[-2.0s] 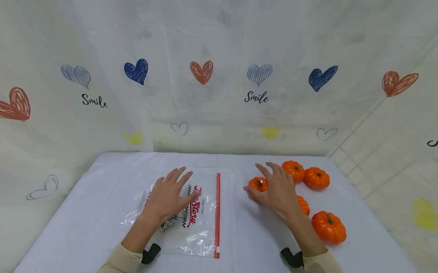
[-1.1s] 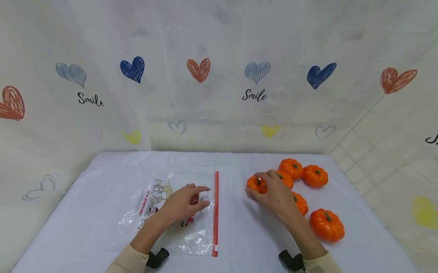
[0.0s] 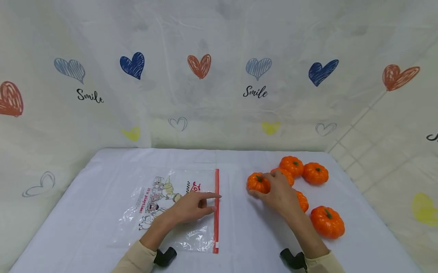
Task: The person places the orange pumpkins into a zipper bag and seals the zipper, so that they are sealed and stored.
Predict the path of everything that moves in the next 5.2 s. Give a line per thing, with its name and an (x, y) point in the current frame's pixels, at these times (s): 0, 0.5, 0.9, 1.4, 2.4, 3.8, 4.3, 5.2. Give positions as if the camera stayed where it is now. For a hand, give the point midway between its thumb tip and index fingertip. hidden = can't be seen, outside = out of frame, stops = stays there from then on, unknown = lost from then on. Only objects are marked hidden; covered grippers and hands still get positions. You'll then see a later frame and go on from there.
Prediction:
clear printed zipper bag with red seal: (174, 208) (174, 208) (174, 207) (173, 206) (171, 202) (170, 197) (171, 191) (171, 191)
small orange pumpkin: (258, 184) (257, 183) (254, 184) (253, 184) (242, 178) (222, 178) (220, 184) (218, 182)
left hand: (223, 205) (224, 210) (223, 211) (221, 204) (212, 192) (211, 189) (211, 187) (209, 184)
right hand: (263, 185) (262, 185) (259, 187) (259, 188) (250, 179) (231, 178) (227, 182) (227, 179)

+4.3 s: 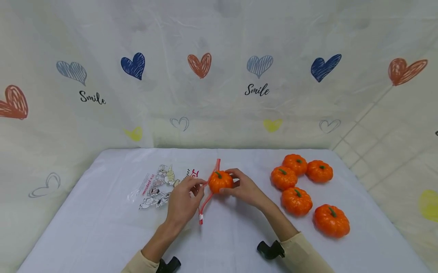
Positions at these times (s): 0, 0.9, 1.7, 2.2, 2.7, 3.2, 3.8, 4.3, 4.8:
small orange pumpkin: (220, 183) (218, 181) (214, 182) (211, 180) (208, 181) (205, 179) stops
right hand: (228, 181) (228, 179) (223, 179) (222, 179) (219, 179) (218, 178) (218, 178) (224, 175) (236, 170)

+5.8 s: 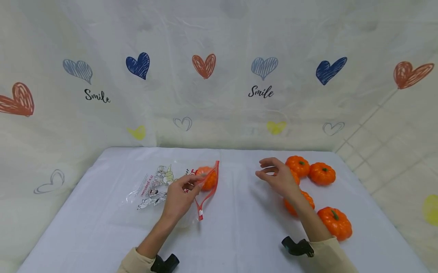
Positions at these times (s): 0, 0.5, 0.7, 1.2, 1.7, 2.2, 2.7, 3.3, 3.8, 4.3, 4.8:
small orange pumpkin: (292, 178) (292, 178) (292, 178) (292, 178) (292, 178) (282, 180) (280, 180) (280, 175) (277, 171) (273, 169) (267, 169)
right hand: (264, 167) (277, 166) (283, 166) (292, 166) (296, 172) (294, 175) (287, 177) (288, 172) (285, 169) (281, 166) (275, 167)

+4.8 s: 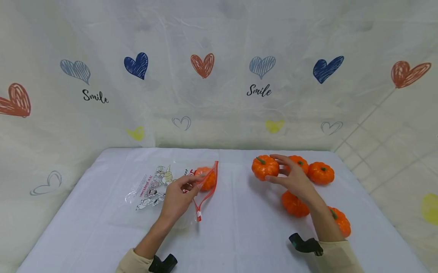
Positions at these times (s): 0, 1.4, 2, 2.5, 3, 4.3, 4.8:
small orange pumpkin: (266, 168) (235, 178) (230, 181) (225, 182) (223, 183) (216, 183) (213, 181)
right hand: (274, 166) (245, 176) (239, 179) (235, 180) (233, 182) (227, 181) (224, 180)

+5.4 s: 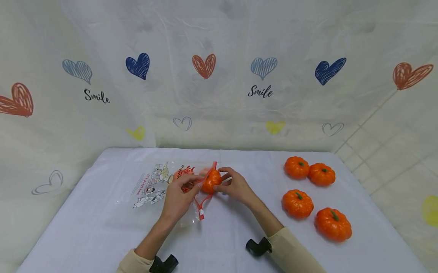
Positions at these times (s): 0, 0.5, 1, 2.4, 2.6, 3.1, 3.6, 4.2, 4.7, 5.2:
right hand: (221, 180) (221, 183) (220, 183) (249, 177) (253, 176) (261, 175) (274, 174) (287, 178) (296, 181) (301, 187)

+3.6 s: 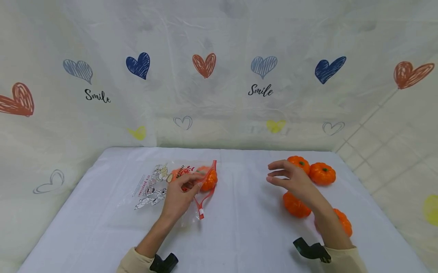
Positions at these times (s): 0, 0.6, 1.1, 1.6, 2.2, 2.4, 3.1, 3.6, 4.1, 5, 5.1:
small orange pumpkin: (296, 205) (296, 205) (296, 205) (296, 205) (298, 203) (296, 201) (287, 191) (279, 182) (269, 180) (262, 174) (260, 175)
right hand: (274, 173) (287, 177) (296, 180) (301, 186) (304, 200) (303, 199) (291, 186) (286, 182) (278, 179) (271, 174) (269, 175)

